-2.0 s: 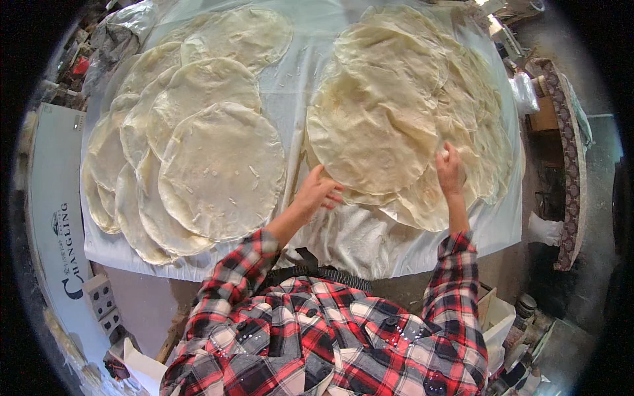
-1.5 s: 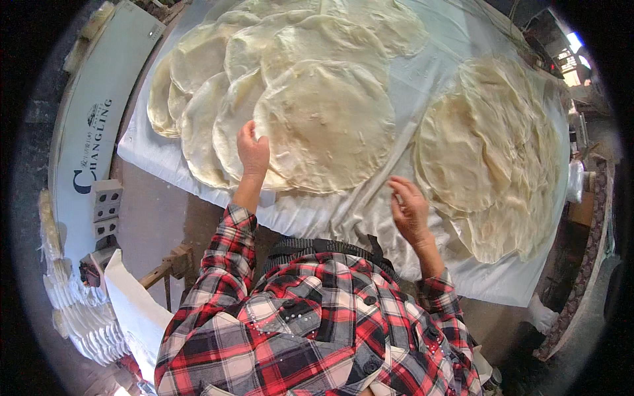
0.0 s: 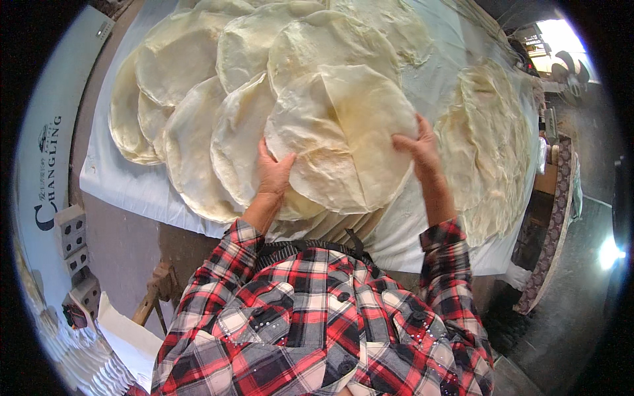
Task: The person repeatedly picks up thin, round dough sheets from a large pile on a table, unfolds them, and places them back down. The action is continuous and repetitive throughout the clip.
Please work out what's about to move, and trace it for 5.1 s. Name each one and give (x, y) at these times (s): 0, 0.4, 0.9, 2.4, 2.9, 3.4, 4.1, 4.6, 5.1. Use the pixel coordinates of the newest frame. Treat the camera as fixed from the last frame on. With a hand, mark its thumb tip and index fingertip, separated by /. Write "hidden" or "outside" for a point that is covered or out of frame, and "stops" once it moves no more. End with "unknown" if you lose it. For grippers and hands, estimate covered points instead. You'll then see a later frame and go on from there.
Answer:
thin round dough sheet: (365, 134) (412, 106) (383, 131) (470, 229) (545, 118) (489, 90) (471, 106) (471, 106) hidden
thin round dough sheet: (307, 148) (323, 135) (312, 144) (343, 147) (340, 142) (335, 145) (345, 135) (491, 66) (478, 88)
thin round dough sheet: (332, 48) (332, 48) (332, 48) (332, 48) (332, 48) (332, 48) (332, 48) (339, 74) (348, 69)
left hand: (294, 153)/(271, 133) (290, 152)/(268, 135) (260, 158)/(245, 134) (332, 122)/(328, 90) (302, 134)/(300, 98) (275, 163)/(261, 140) (301, 158)/(300, 134) (279, 105)/(268, 92) (289, 86)/(288, 73)
right hand: (394, 138)/(406, 112) (454, 105)/(455, 87) (425, 130)/(431, 113) (530, 245)/(523, 235) (509, 115)/(511, 109) (461, 119)/(462, 116) (324, 186)/(327, 158) (534, 82)/(532, 77) (431, 112)/(433, 97)

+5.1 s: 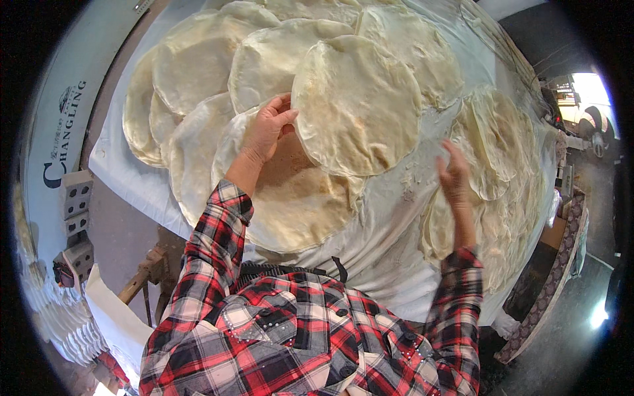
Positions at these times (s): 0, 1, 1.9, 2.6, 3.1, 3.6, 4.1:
thin round dough sheet: (357, 105) (382, 99) (538, 194) (496, 232) hidden hidden hidden
thin round dough sheet: hidden (344, 101) (325, 147) (489, 160) (444, 197) stops
thin round dough sheet: (287, 188) (287, 188) (287, 188) (287, 188) (287, 188) (292, 168) (291, 168)
left hand: (297, 112)/(299, 97) (339, 93)/(346, 80) (259, 156)/(266, 148) (492, 180)/(500, 159) (397, 197)/(390, 175) (230, 179)/(220, 157) (223, 174)/(225, 156)
right hand: (441, 157)/(445, 141) (397, 110)/(395, 99) (559, 203)/(561, 196) (396, 239)/(396, 230) (347, 260)/(344, 248) (404, 236)/(410, 221) (362, 233)/(360, 226)

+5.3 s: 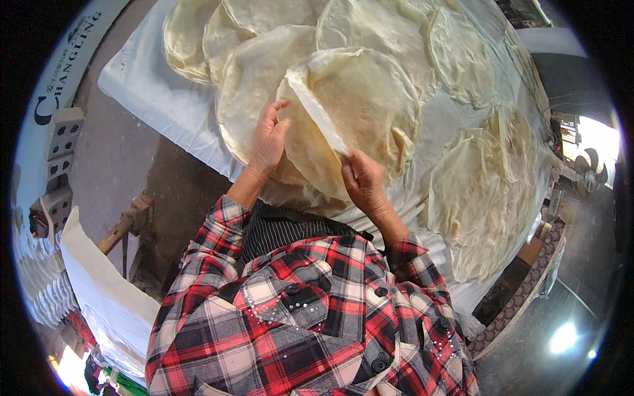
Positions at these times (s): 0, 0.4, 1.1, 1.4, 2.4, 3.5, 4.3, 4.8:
thin round dough sheet: (352, 119) (354, 118) (356, 114) (348, 113) (349, 113) (352, 112) (358, 110) (363, 111)
left hand: (288, 121)/(287, 101) (305, 128)/(304, 117) (296, 132)/(307, 115) (295, 134)/(305, 118) (298, 125)/(303, 121) (299, 129)/(302, 133) (297, 112)/(295, 107) (292, 92)/(296, 96)
right hand: (342, 164)/(342, 153) (325, 177)/(322, 161) (302, 109)/(309, 112) (311, 105)/(311, 112) (307, 108)/(306, 116) (313, 111)/(314, 118) (302, 129)/(306, 133) (305, 136)/(305, 139)

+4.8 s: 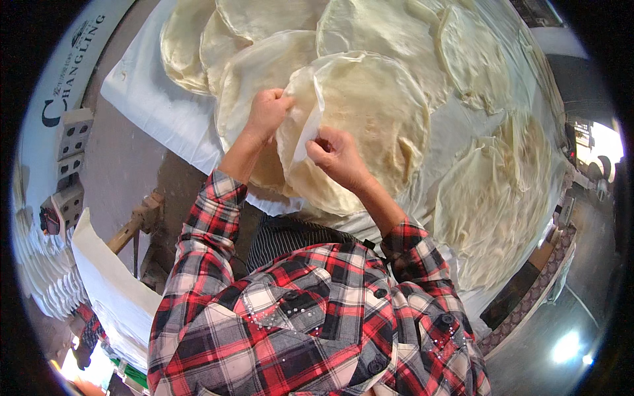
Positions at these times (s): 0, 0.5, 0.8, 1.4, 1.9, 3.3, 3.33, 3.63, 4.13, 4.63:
thin round dough sheet: (363, 129) (365, 130) (373, 138) (429, 168) (437, 186) (402, 175) (401, 182) (417, 195) (552, 183) (508, 156)
thin round dough sheet: hidden hidden hidden (392, 154) (353, 132) (246, 96) (247, 92) (197, 88) (220, 95) (361, 84)
left hand: (296, 99)/(300, 103) (320, 80)/(320, 83) (357, 100)/(356, 101) (401, 94)/(413, 87) (289, 46)/(329, 41) (209, 46)/(229, 35) (205, 46)/(225, 36) (208, 49)/(224, 43) (229, 52)/(247, 48) (292, 50)/(309, 52)
right hand: (308, 147)/(309, 150) (303, 151)/(301, 152) (381, 105)/(368, 106) (448, 133)/(431, 97) (452, 160)/(437, 120) (457, 189)/(451, 179) (457, 193)/(452, 183) (458, 187)/(455, 178) (586, 196)/(586, 187) (463, 142)/(462, 128)

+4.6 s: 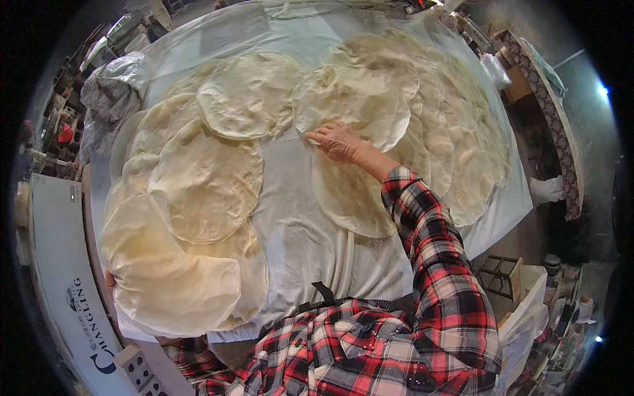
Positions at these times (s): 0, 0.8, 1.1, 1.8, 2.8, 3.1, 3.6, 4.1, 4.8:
thin round dough sheet: (168, 272) (208, 221) (222, 264) (219, 270) (466, 92) (404, 133) (414, 148) stops
thin round dough sheet: hidden hidden hidden (242, 268) (235, 256) (234, 260) (334, 123) (348, 155) (379, 78)
left hand: (156, 269)/(165, 257) (173, 246)/(177, 232) (216, 276)/(212, 259) (219, 271)/(213, 249) (193, 286)/(183, 259) (195, 283)/(184, 247) (292, 105)/(305, 47) (310, 212)/(314, 194) (294, 102)/(305, 79)
right hand: (322, 147)/(310, 141) (361, 200)/(354, 198) (281, 249)/(271, 247) (248, 220)/(238, 222) (445, 88)/(439, 90) (377, 167)/(367, 153) (362, 202)/(354, 188) (384, 205)/(372, 185) (427, 79)/(411, 72)

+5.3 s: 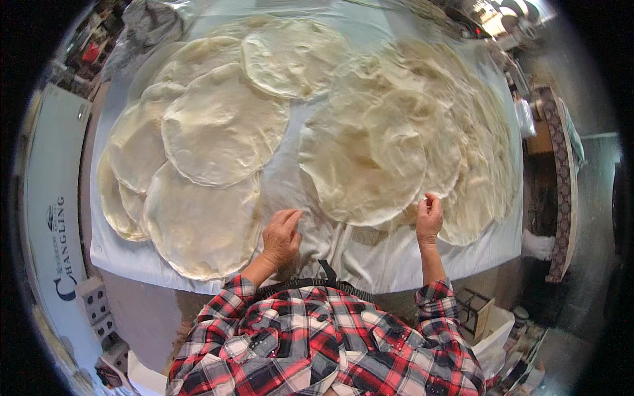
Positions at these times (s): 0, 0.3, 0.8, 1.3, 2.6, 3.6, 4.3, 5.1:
thin round dough sheet: (295, 58) (295, 58) (293, 57) (293, 33) (201, 190) (299, 128) (394, 26) (372, 70)
thin round dough sheet: hidden hidden hidden hidden (197, 211) (229, 205) (243, 172) (233, 176)
left hand: (297, 231)/(302, 212) (294, 238)/(297, 221) (306, 243)/(307, 227) (306, 242)/(309, 227) (196, 217)/(202, 194) (196, 225)/(190, 222) (196, 205)/(192, 199) (219, 158)/(223, 147)
right hand: (420, 201)/(421, 196) (308, 129)/(306, 114) (278, 100)/(270, 81) (310, 12)/(313, 11) (240, 249)/(230, 212) (375, 85)/(372, 81) (466, 9)/(465, 8) (335, 188)/(331, 178)

